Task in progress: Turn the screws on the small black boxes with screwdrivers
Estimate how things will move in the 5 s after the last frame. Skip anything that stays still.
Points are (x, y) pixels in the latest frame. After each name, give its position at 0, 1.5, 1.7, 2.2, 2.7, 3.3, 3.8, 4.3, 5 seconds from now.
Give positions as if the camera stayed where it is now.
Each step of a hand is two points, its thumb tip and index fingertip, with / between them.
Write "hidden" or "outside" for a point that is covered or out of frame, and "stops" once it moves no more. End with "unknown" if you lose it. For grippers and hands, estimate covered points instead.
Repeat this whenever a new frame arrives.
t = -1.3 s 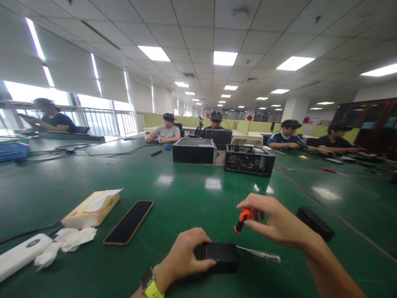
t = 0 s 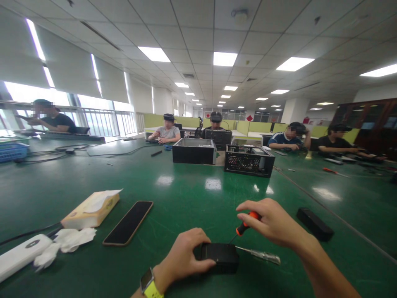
orange and black screwdriver: (243, 227) (242, 228) (243, 225) (246, 225) (246, 226) (247, 229) (247, 231) (242, 224) (236, 232)
right hand: (239, 216)/(236, 215) (243, 221)/(256, 225) (251, 221)/(252, 221) (254, 222)/(255, 221) (253, 222)/(259, 222) (249, 223)/(267, 227) (252, 226)/(266, 228) (244, 216)/(251, 222) (238, 221)/(246, 227)

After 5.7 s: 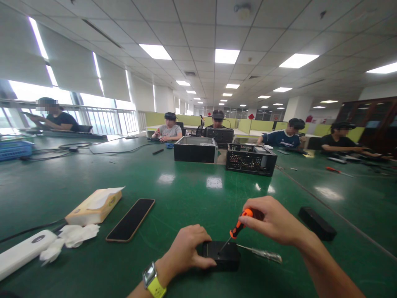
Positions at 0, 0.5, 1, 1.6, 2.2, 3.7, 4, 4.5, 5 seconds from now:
orange and black screwdriver: (237, 229) (238, 233) (239, 229) (239, 234) (239, 234) (245, 213) (245, 220) stops
clear tester screwdriver: (261, 253) (261, 253) (261, 253) (261, 253) (261, 253) (261, 253) (261, 253) (257, 245) (252, 261)
right hand: (240, 220)/(249, 225) (241, 226)/(247, 228) (242, 220)/(258, 226) (241, 223)/(259, 228) (241, 224)/(258, 229) (253, 216)/(253, 215) (255, 229)/(255, 225) (267, 254)/(261, 251) (262, 272)/(253, 268)

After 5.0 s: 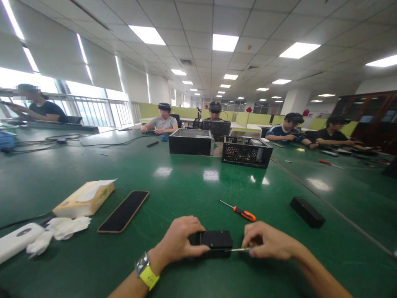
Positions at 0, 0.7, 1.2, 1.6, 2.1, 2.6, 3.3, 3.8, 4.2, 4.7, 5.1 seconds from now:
clear tester screwdriver: (243, 249) (238, 241) hidden hidden hidden hidden hidden hidden hidden (233, 220) (239, 237)
small black box: (214, 243) (212, 243) (212, 244) (212, 243) (270, 201) (279, 200) stops
small black box: (307, 211) (307, 211) (307, 211) (307, 211) (307, 211) (307, 211) (304, 208) (269, 216) (230, 225) (210, 241) (211, 242)
left hand: (210, 249)/(206, 236) (210, 253)/(206, 236) (209, 253)/(204, 236) (210, 256)/(206, 231) (200, 225)/(200, 218) (195, 218)/(195, 214) (196, 216)/(196, 215) (190, 209)/(190, 210) (204, 235)/(203, 206) (211, 249)/(209, 231) (209, 246)/(208, 231)
right hand: (253, 258)/(244, 255) (236, 248)/(232, 246) (243, 229)/(240, 228) (220, 256)/(217, 235) (267, 199)/(274, 200) unknown

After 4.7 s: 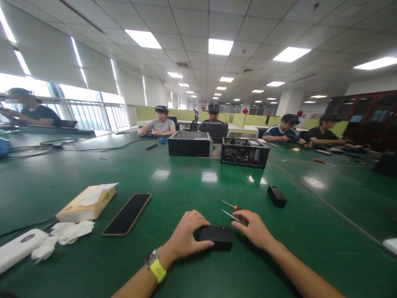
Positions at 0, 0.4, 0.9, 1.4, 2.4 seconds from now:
orange and black screwdriver: (235, 208) (240, 211) (248, 204) (248, 218) (239, 206)
clear tester screwdriver: (234, 219) (241, 234) stops
right hand: (234, 222)/(231, 220) (241, 214)/(239, 211) (256, 203)/(254, 204) (255, 213)/(255, 212) (236, 203)/(234, 200)

